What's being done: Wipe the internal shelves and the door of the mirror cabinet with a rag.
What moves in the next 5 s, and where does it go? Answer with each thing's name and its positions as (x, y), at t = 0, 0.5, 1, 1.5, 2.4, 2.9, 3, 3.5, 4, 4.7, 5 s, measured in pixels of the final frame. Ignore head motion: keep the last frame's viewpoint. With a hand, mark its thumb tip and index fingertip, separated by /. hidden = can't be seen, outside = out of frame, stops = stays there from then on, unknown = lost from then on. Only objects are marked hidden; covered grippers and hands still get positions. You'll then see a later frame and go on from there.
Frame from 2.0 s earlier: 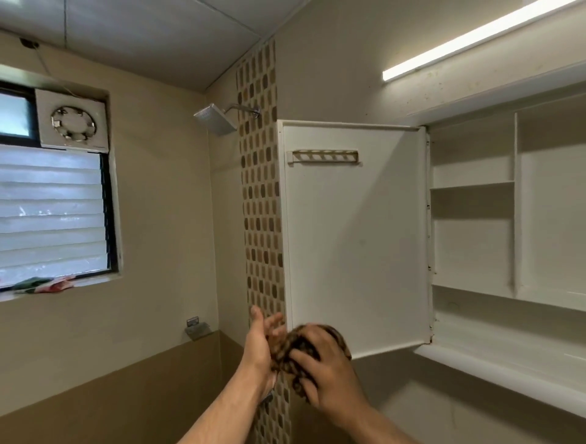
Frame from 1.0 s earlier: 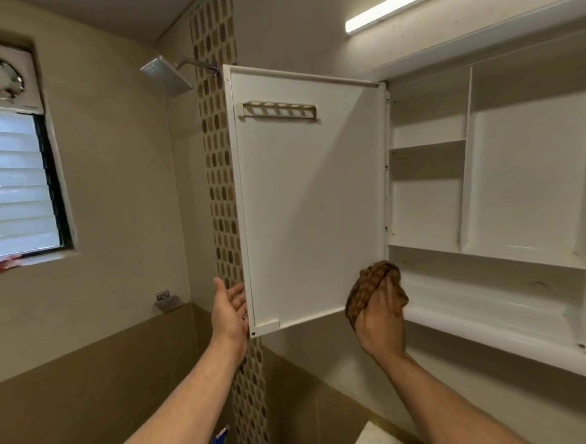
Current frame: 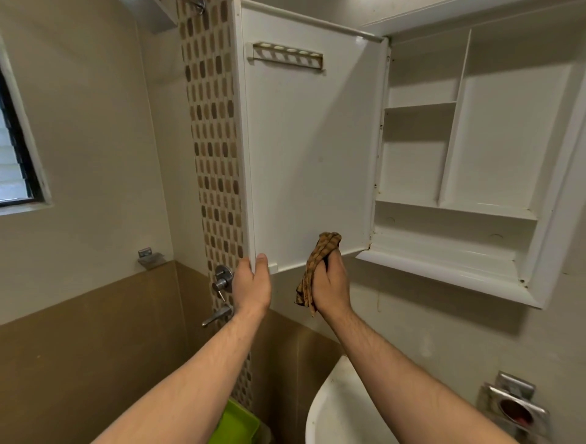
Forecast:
brown checked rag: (316, 265) (312, 269) (304, 299) (316, 324) (307, 374) (302, 357) (299, 404) (269, 427) (275, 392) (308, 395) (303, 403)
white mirrored cabinet door: (311, 142) (310, 142) (309, 168) stops
left hand: (259, 252)/(250, 253) (263, 258)/(252, 257) (244, 299)/(235, 301) (288, 312)/(299, 315) (299, 317)/(307, 326) (288, 302)/(301, 315) (300, 361)/(310, 375) (273, 414)/(281, 400) (263, 366)/(261, 359) (282, 377)/(288, 387) (277, 374)/(282, 376)
right hand: (319, 255)/(322, 237) (314, 257)/(317, 238) (309, 280)/(309, 262) (325, 293)/(310, 301) (336, 354)/(328, 342) (338, 333)/(339, 323) (323, 363)/(321, 369) (307, 414)/(307, 378) (299, 391)/(298, 391) (337, 358)/(324, 367) (329, 382)/(325, 382)

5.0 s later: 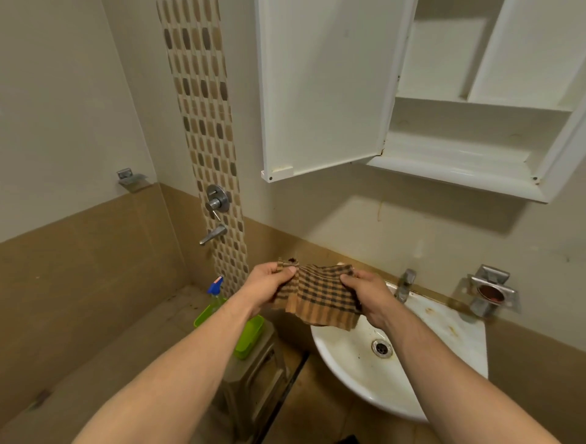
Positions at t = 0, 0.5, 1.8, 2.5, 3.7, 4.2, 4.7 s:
brown checked rag: (318, 295) (306, 298) (289, 295) (251, 294) (253, 288) (254, 288) (229, 295)
left hand: (294, 272)/(297, 275) (284, 279)/(286, 267) (266, 302)/(268, 298) (230, 302)/(236, 300) (232, 280)/(235, 284) (235, 274)/(240, 277) (211, 303)/(209, 296)
right hand: (341, 277)/(336, 277) (319, 277)/(321, 282) (307, 282)/(316, 284) (269, 280)/(266, 266) (272, 268)/(270, 272) (271, 278)/(274, 275) (248, 284)/(245, 278)

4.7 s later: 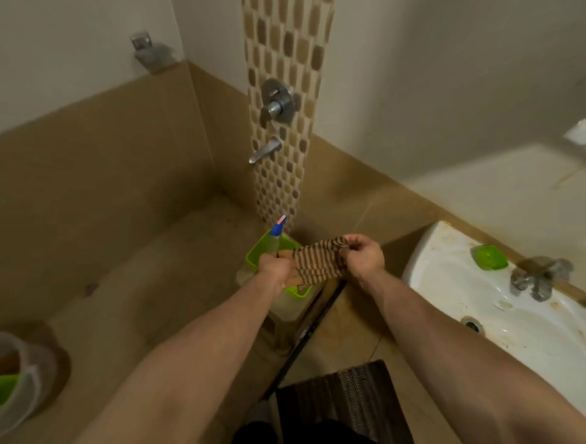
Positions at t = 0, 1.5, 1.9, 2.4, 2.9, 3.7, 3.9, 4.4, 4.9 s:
brown checked rag: (318, 262) (297, 260) hidden hidden hidden hidden hidden hidden hidden
left hand: (293, 268)/(293, 261) (296, 266)/(286, 261) (334, 224)/(325, 200) (470, 161)/(451, 122) outside outside outside outside outside
right hand: (342, 249)/(340, 242) (310, 257)/(308, 246) (346, 234)/(343, 211) (519, 143)/(545, 93) outside outside outside outside outside

